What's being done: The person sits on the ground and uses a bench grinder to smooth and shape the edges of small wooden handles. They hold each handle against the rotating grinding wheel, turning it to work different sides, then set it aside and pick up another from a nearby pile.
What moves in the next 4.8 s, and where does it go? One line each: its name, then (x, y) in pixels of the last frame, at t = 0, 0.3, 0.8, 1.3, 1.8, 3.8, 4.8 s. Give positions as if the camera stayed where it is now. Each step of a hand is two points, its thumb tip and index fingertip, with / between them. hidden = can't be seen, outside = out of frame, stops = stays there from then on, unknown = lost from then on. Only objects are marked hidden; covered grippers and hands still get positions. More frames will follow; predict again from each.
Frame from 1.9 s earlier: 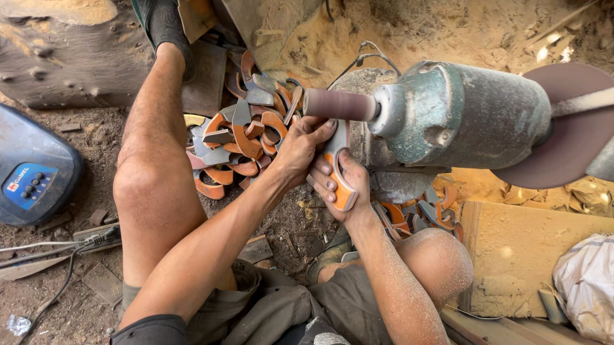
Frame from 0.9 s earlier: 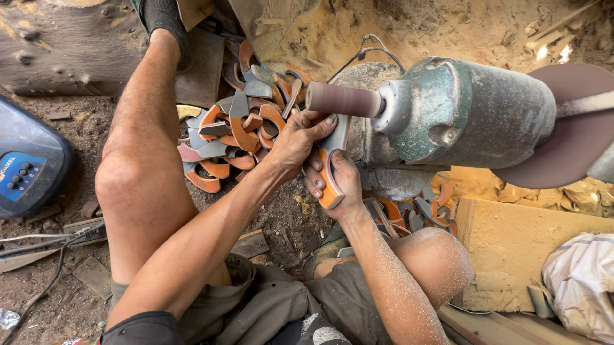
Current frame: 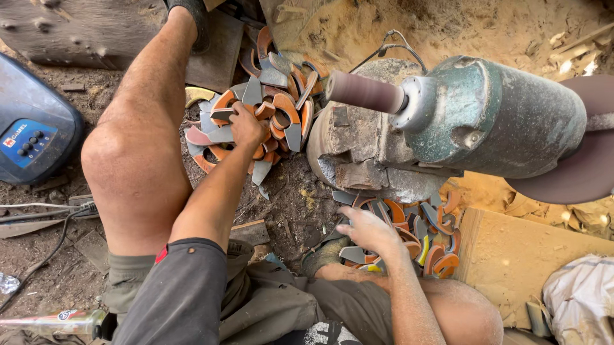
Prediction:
orange and grey curved handle: hidden (239, 100) (322, 141) (334, 143) (320, 142) hidden (143, 60)
left hand: (262, 124)/(240, 112) (247, 112)/(247, 106) (311, 145)/(325, 125) (331, 116)/(341, 111) (308, 94)/(334, 116) (170, 36)/(179, 27) (258, 161)/(258, 160)
right hand: (339, 230)/(343, 212) (318, 205)/(321, 185) (315, 172)/(316, 169) (310, 163)/(315, 154) (317, 169)/(335, 159) (311, 214)/(317, 195) (289, 196)/(307, 178)

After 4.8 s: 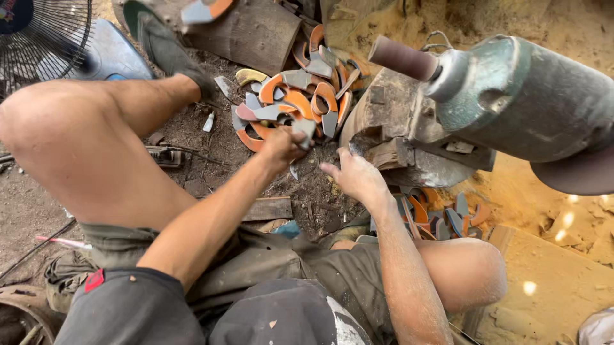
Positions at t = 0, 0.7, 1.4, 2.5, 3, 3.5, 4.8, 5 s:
orange and grey curved handle: (302, 130) (383, 134) (403, 142) (406, 133) (424, 89) (414, 112) (397, 135) (399, 133)
left hand: (300, 133)/(300, 133) (365, 129)/(368, 123) (414, 120)/(423, 114) (412, 107)/(418, 108) (424, 63)/(428, 70) (418, 76)/(420, 80) (414, 115)/(420, 112) (412, 112)/(415, 115)
right hand: (324, 164)/(343, 154) (370, 164)/(369, 170) (376, 154)/(375, 160) (382, 155)/(379, 165) (399, 127)/(397, 132) (391, 138)/(389, 145) (358, 142)/(357, 142) (361, 143)/(358, 139)

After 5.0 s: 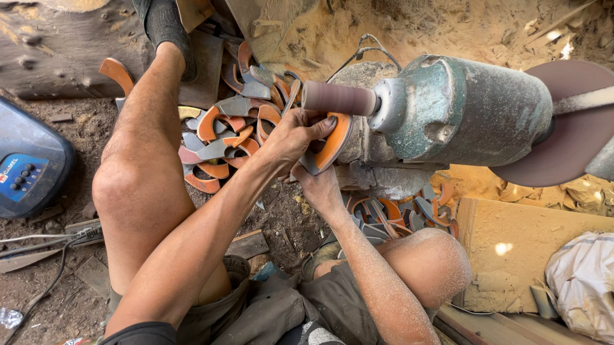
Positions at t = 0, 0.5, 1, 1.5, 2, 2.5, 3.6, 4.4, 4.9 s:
orange and grey curved handle: (330, 147) (336, 123) (339, 121) (329, 150) (327, 156) (332, 136) (334, 136) (345, 165) (347, 157)
left hand: (334, 125)/(339, 124) (330, 87)/(333, 88) (333, 71)/(339, 73) (330, 121)/(338, 120) (333, 130)/(331, 133) (322, 106)/(325, 109) (323, 105)/(330, 106) (329, 140)/(345, 119) (333, 132)/(346, 115)
right hand: (296, 167)/(293, 164) (315, 151)/(314, 158) (322, 137)/(319, 145) (296, 170)/(293, 177) (279, 170)/(273, 165) (302, 158)/(300, 156) (304, 159)/(301, 158) (360, 175)/(350, 175) (364, 165)/(359, 173)

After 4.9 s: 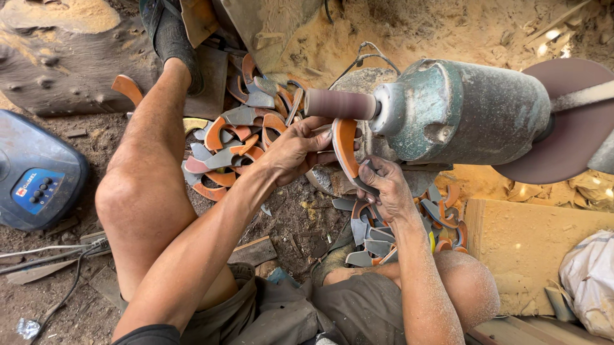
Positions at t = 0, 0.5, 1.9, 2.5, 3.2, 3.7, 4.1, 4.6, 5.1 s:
orange and grey curved handle: (347, 158) (347, 136) (347, 160) (347, 159) (344, 91) (341, 144) (344, 156) (343, 160) (334, 156)
left hand: (332, 133)/(345, 117) (335, 95)/(341, 94) (333, 134)/(348, 118) (336, 130)/(347, 118) (336, 66)/(334, 70) (337, 110)/(340, 104) (338, 132)/(342, 119) (335, 142)/(337, 129) (330, 120)/(340, 117)
right hand: (364, 165)/(359, 173) (362, 140)/(350, 157) (365, 171)/(356, 178) (361, 170)/(346, 177) (347, 126)/(340, 128) (351, 150)/(338, 164) (354, 170)/(341, 181) (356, 157)/(345, 148) (350, 136)/(332, 152)

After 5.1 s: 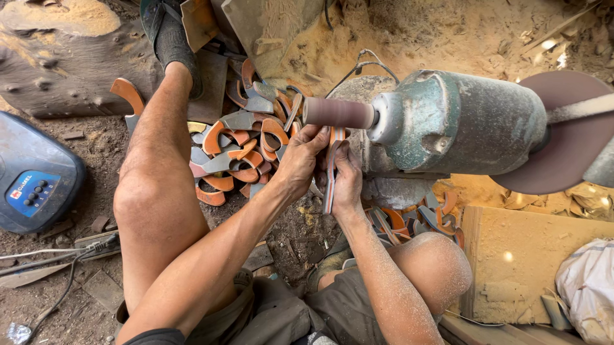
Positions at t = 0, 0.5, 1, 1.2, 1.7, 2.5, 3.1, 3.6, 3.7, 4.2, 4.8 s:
orange and grey curved handle: (333, 163) (332, 157) (334, 161) (337, 165) (319, 135) (351, 93) (345, 101) (346, 107) (348, 106) (341, 138) (351, 131)
left hand: (328, 127)/(339, 124) (332, 122)/(337, 123) (331, 123)/(341, 126) (332, 135)/(341, 126) (318, 115)/(323, 103) (337, 100)/(342, 92) (334, 122)/(342, 122) (338, 112)/(340, 107) (338, 112)/(340, 107) (331, 129)/(339, 122) (339, 121)/(348, 118)
right hand: (348, 144)/(330, 159) (347, 129)/(331, 143) (348, 140)/(333, 154) (349, 152)/(330, 163) (309, 165)/(313, 169) (325, 125)/(321, 128) (326, 154)/(328, 163) (334, 146)/(350, 146) (335, 146)/(351, 142) (334, 158)/(346, 162) (352, 150)/(359, 155)

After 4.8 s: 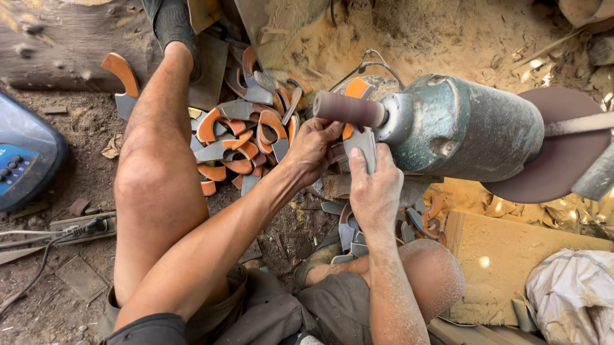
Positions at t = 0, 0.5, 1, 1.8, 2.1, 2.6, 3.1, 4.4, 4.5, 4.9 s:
orange and grey curved handle: (354, 132) (350, 139) (350, 142) (354, 132) (350, 140) (339, 164) (337, 142) (344, 143) (346, 136) (347, 129)
left hand: (342, 121)/(351, 119) (338, 128)/(344, 122) (333, 126)/(343, 123) (344, 113)/(347, 111) (335, 126)/(342, 122) (320, 148)/(326, 146) (332, 87)/(343, 94) (334, 85)/(347, 96) (335, 77)/(343, 80) (332, 65)/(341, 65)
right hand: (356, 151)/(361, 157) (352, 158)/(355, 160) (356, 159)/(354, 166) (354, 148)/(352, 150) (359, 160)/(356, 165) (358, 180)/(355, 185) (350, 155)/(328, 154) (351, 157)/(338, 154) (357, 149)/(343, 146) (359, 137)/(346, 136)

